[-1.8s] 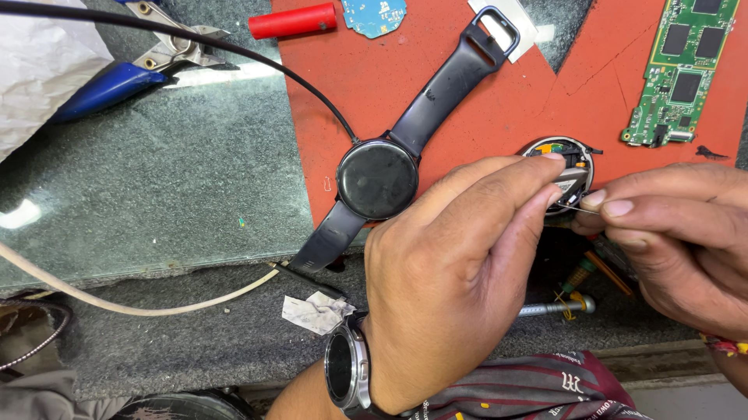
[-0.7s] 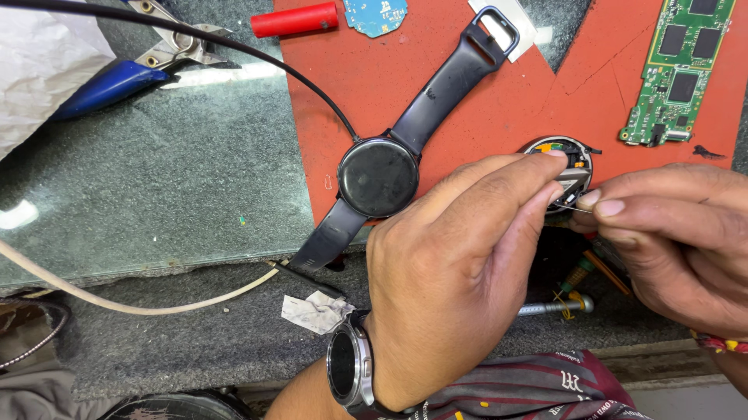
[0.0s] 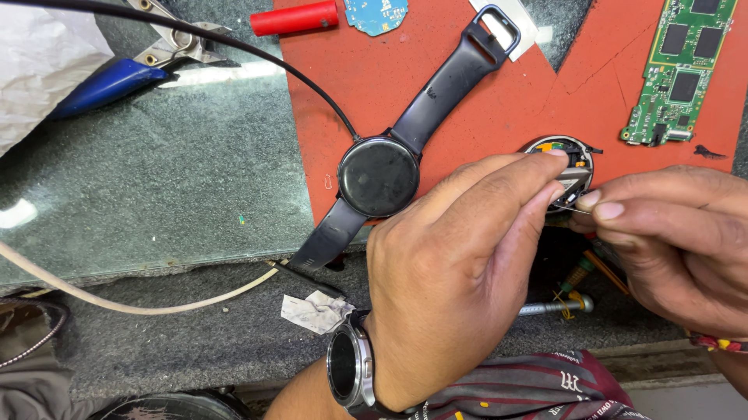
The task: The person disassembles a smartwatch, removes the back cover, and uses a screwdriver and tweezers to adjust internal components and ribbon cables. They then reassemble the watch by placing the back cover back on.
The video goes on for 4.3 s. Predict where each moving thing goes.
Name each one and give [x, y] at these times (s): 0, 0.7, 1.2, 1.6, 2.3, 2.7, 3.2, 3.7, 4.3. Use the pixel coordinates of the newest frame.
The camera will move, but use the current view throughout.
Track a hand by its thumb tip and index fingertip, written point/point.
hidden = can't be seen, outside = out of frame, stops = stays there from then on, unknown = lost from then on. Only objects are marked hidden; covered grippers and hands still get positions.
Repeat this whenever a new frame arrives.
thin flat metal blade: [575, 210] [578, 210] [575, 209] [572, 209] [573, 207] [572, 209] [572, 211] [582, 208] [619, 211]
right hand: [602, 219]/[608, 204] [610, 222]/[614, 204] [603, 222]/[612, 204] [598, 218]/[604, 205] [604, 222]/[607, 200] [598, 218]/[605, 202] [597, 219]/[603, 207] [612, 220]/[622, 202] [678, 227]/[668, 199]

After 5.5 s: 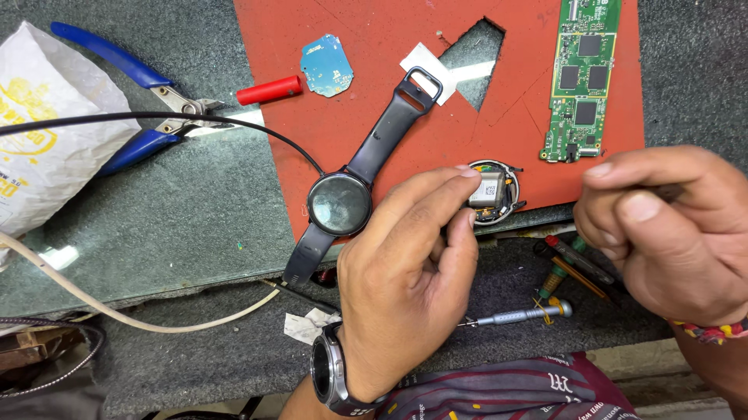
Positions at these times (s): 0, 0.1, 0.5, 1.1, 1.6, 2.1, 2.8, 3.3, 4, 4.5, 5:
open round smartwatch body: [490, 192] [491, 193] [491, 194] [484, 186] [479, 183] [478, 185] [473, 174] [475, 164] [483, 181] [491, 196] [483, 185]
small silver watch battery: [486, 189] [486, 189] [486, 189] [503, 193] [496, 199] [495, 204] [500, 201] [510, 198] [523, 194] [521, 189] [505, 198]
left hand: [464, 214]/[468, 177] [463, 213]/[467, 181] [467, 210]/[475, 178] [470, 214]/[474, 185] [467, 219]/[481, 181] [464, 212]/[486, 170] [476, 229]/[492, 164] [494, 236]/[499, 152] [503, 230]/[539, 116] [481, 222]/[497, 181] [473, 247]/[510, 210]
right hand: [640, 204]/[605, 174] [607, 213]/[586, 188] [522, 208]/[510, 158] [524, 204]/[512, 175] [522, 198]/[510, 174] [525, 202]/[508, 182] [527, 199]/[511, 177] [527, 201]/[515, 177] [537, 199]/[518, 171] [543, 182]/[517, 143] [533, 193]/[518, 167]

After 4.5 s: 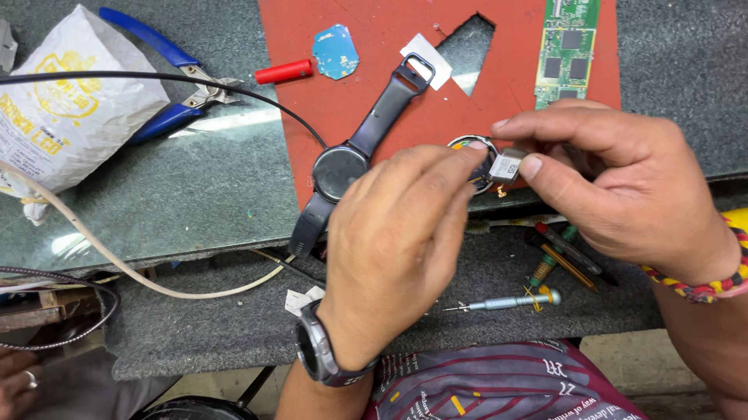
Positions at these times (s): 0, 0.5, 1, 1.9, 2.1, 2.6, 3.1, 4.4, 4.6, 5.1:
open round smartwatch body: [473, 162] [469, 155] [477, 155] [481, 157] [482, 156] [481, 156] [481, 156] [486, 154] [485, 154] [479, 153]
small silver watch battery: [507, 167] [490, 171] [486, 173] [480, 154] [484, 152] [490, 151] [485, 155] [484, 154] [483, 154] [477, 153]
left hand: [467, 188]/[476, 146] [461, 213]/[488, 173] [457, 218]/[485, 181] [471, 193]/[478, 156] [479, 189]/[484, 154] [468, 194]/[479, 148] [471, 186]/[467, 161] [465, 192]/[456, 132] [469, 194]/[456, 135] [466, 197]/[461, 154]
right hand: [529, 164]/[506, 129] [522, 177]/[510, 154] [514, 180]/[499, 161] [533, 164]/[514, 142] [532, 166]/[516, 146] [532, 167]/[513, 147] [531, 170]/[512, 152] [503, 186]/[499, 143] [482, 184]/[493, 132] [479, 174]/[484, 144]

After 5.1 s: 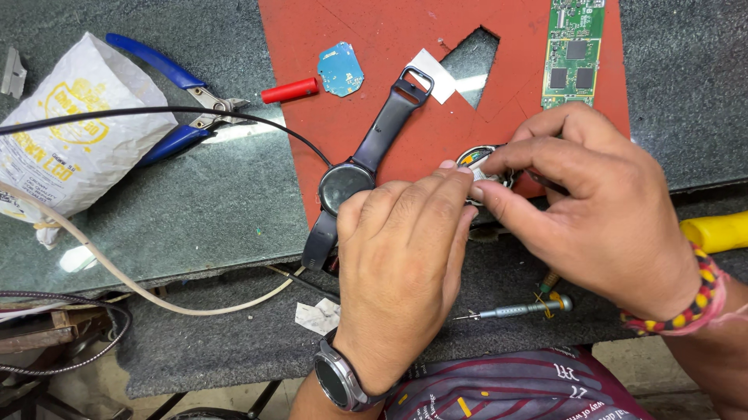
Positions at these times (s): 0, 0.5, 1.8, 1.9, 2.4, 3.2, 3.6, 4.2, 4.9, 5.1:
thin flat metal blade: hidden hidden [549, 212] [549, 213] [567, 214] hidden hidden hidden hidden hidden
black pry stick with red cap: [600, 259] [600, 259] [600, 259] [600, 259] [600, 259] [600, 259] [589, 267] [665, 295] [612, 185] [609, 186]
left hand: [471, 215]/[465, 175] [466, 226]/[478, 176] [475, 216]/[474, 170] [473, 217]/[473, 171] [473, 231]/[485, 176] [473, 233]/[482, 176] [477, 240]/[475, 179] [476, 239]/[469, 176] stops
right hand: [484, 191]/[487, 161] [533, 188]/[515, 169] [522, 212]/[508, 189] [524, 215]/[508, 190] [536, 219]/[522, 195] [577, 282]/[579, 256] [574, 288]/[588, 259] [681, 282]/[717, 266] [539, 208]/[556, 192] [537, 210]/[554, 194]

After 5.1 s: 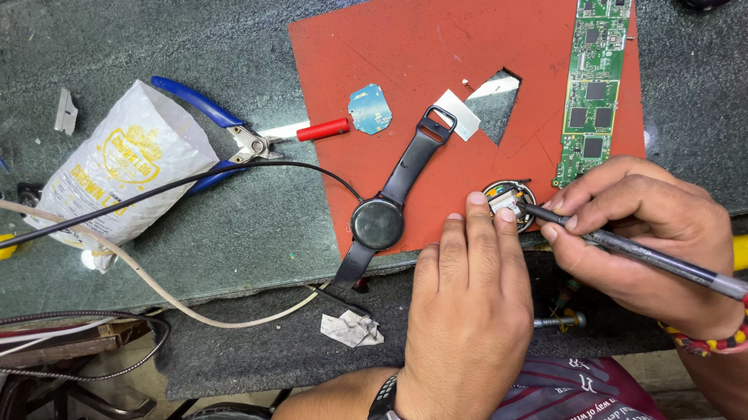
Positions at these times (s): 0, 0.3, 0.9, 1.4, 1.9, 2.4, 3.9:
black pry stick with red cap: [637, 251] [636, 246] [636, 240] [635, 240] [634, 241] [633, 240] [586, 301]
right hand: [557, 238]/[574, 226] [556, 234]/[575, 223] [556, 232]/[574, 221] [556, 231]/[573, 222] [554, 234]/[571, 224] [551, 230]/[569, 222] [569, 331]/[572, 309]

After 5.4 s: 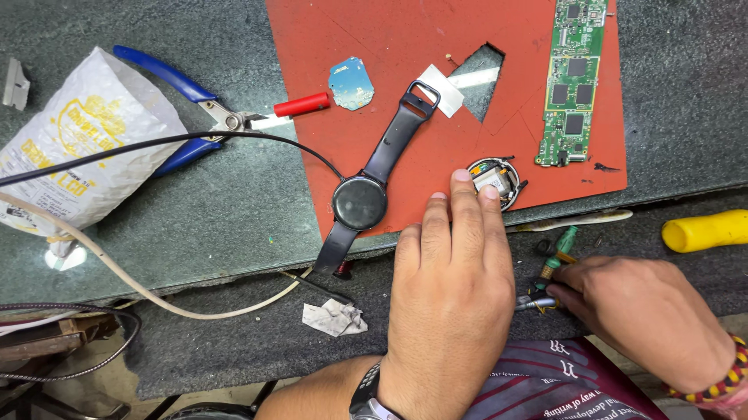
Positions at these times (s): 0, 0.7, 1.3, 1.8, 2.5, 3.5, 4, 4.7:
thin flat metal blade: hidden [582, 224] [598, 158] [526, 185] [518, 182] [510, 185] stops
right hand: [556, 295]/[566, 283] [585, 240]/[580, 227] [615, 162]/[615, 155] [540, 195]/[541, 167] [535, 195]/[536, 167] [528, 199]/[526, 174] [529, 196]/[528, 170] [533, 199]/[533, 177]

